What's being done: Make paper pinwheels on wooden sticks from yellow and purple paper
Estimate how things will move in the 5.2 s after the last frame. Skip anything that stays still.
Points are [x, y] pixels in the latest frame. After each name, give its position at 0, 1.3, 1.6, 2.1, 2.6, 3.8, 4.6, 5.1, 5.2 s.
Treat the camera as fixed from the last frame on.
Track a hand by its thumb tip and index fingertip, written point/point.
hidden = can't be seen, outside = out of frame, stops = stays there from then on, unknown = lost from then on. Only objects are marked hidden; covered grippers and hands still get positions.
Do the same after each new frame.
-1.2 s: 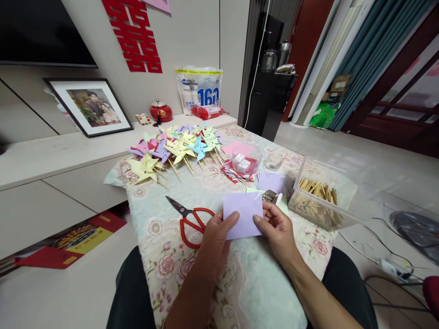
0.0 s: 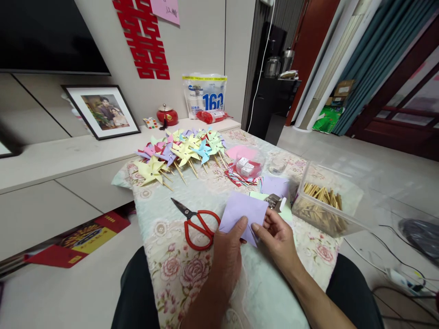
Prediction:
purple paper square (pinwheel head): [244, 217] [242, 215] [253, 214] [246, 213] [236, 215] [242, 216] [243, 216] [243, 215] [242, 219]
left hand: [248, 218]/[242, 210] [246, 216]/[241, 207] [248, 218]/[237, 218] [260, 224]/[255, 216] [242, 214]/[234, 209] [246, 221]/[245, 222] [249, 223]/[248, 224] [246, 222]/[245, 224] [246, 223]/[243, 225]
right hand: [253, 224]/[254, 209] [252, 227]/[252, 223] [262, 220]/[262, 221] [260, 228]/[249, 223] [255, 228]/[246, 224] [250, 227]/[254, 235] [249, 226]/[254, 232] [255, 226]/[257, 232] [269, 217]/[268, 208]

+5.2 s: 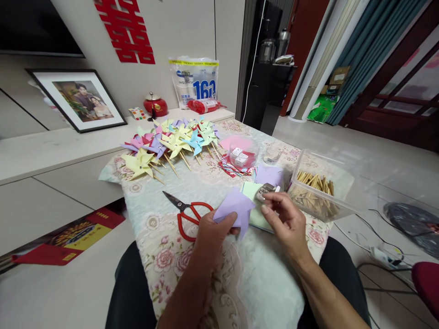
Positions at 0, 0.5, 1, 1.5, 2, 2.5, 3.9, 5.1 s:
purple paper square (pinwheel head): [235, 209] [232, 216] [239, 207] [241, 200] [231, 198] [229, 198] [231, 199] [234, 200]
left hand: [239, 213]/[237, 214] [237, 220]/[233, 217] [241, 200]/[234, 191] [246, 201]/[244, 197] [233, 197]/[232, 193] [232, 198]/[229, 195] [241, 201]/[239, 198] [240, 203]/[239, 201]
right hand: [262, 206]/[262, 197] [238, 216]/[232, 184] [244, 209]/[242, 176] [244, 201]/[250, 174] [249, 199]/[255, 176] [242, 208]/[234, 209] [243, 203]/[245, 212] [246, 201]/[247, 204]

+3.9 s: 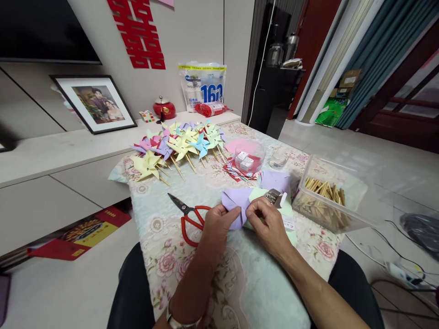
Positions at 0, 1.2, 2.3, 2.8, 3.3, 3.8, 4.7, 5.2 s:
purple paper square (pinwheel head): [236, 205] [238, 206] [248, 221] [252, 213] [252, 210] [238, 211] [234, 209] [237, 213]
left hand: [246, 207]/[244, 204] [244, 210]/[244, 207] [245, 230]/[254, 225] [245, 201]/[245, 204] [253, 214]/[248, 210] [239, 210]/[238, 206] [235, 211]/[234, 211] [241, 215]/[240, 212]
right hand: [248, 210]/[250, 219] [251, 207]/[252, 211] [248, 228]/[241, 196] [252, 216]/[254, 186] [252, 213]/[255, 187] [253, 214]/[253, 189] [248, 222]/[243, 223] [242, 225]/[248, 226]

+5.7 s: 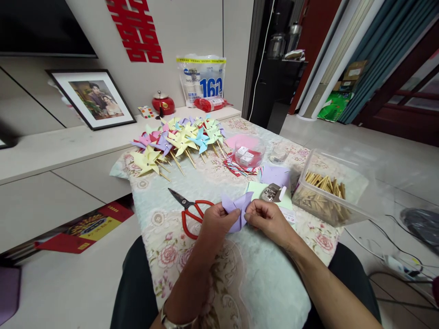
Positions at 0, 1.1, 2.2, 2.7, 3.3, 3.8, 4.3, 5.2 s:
purple paper square (pinwheel head): [237, 209] [238, 211] [245, 218] [247, 217] [249, 208] [237, 211] [231, 212] [236, 213]
left hand: [243, 211]/[242, 210] [245, 213]/[244, 212] [240, 226]/[241, 227] [249, 206]/[244, 218] [253, 210]/[249, 208] [237, 208]/[235, 205] [236, 210]/[234, 207] [242, 216]/[240, 216]
right hand: [245, 216]/[249, 220] [243, 216]/[248, 221] [246, 226]/[238, 195] [248, 221]/[244, 187] [252, 210]/[253, 183] [252, 212]/[250, 190] [246, 223]/[241, 221] [245, 218]/[247, 223]

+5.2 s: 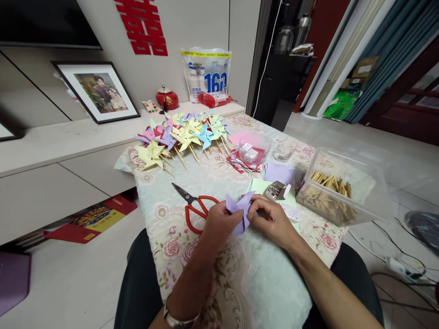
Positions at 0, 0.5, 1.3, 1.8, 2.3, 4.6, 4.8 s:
right hand: [248, 215]/[251, 219] [252, 216]/[253, 219] [251, 215]/[252, 220] [266, 202]/[264, 205] [255, 206]/[253, 189] [273, 195]/[272, 193] [276, 190]/[273, 191]

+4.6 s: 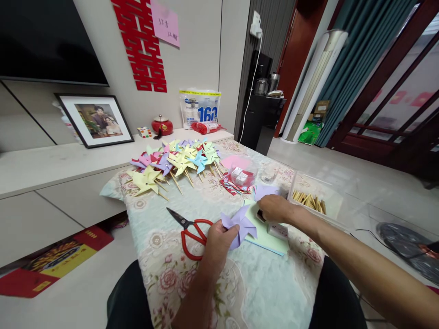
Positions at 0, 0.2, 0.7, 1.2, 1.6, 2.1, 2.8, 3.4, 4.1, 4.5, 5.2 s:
purple paper square (pinwheel head): [239, 226] [239, 226] [233, 219] [229, 217] [228, 215] [229, 216] [230, 216] [234, 220] [233, 219] [235, 220] [237, 221]
small metal thumbtack: hidden hidden hidden hidden [247, 252] [244, 256] [244, 264] [241, 238] [236, 230] hidden hidden
left hand: [241, 225]/[239, 225] [241, 225]/[239, 225] [236, 220]/[232, 218] [231, 216]/[228, 215] [231, 216]/[228, 216] [231, 217]/[227, 216] [231, 218]/[228, 216] [237, 223]/[233, 225] [236, 223]/[234, 224] [240, 224]/[236, 225] [242, 226]/[238, 229]
right hand: [264, 214]/[263, 213] [266, 210]/[263, 211] [261, 228]/[262, 230] [255, 259]/[250, 257] [258, 249]/[256, 257] [250, 254]/[247, 259] [249, 263]/[249, 266] [244, 239]/[245, 249] [237, 229]/[239, 236] [249, 227]/[247, 234] [245, 224]/[244, 230]

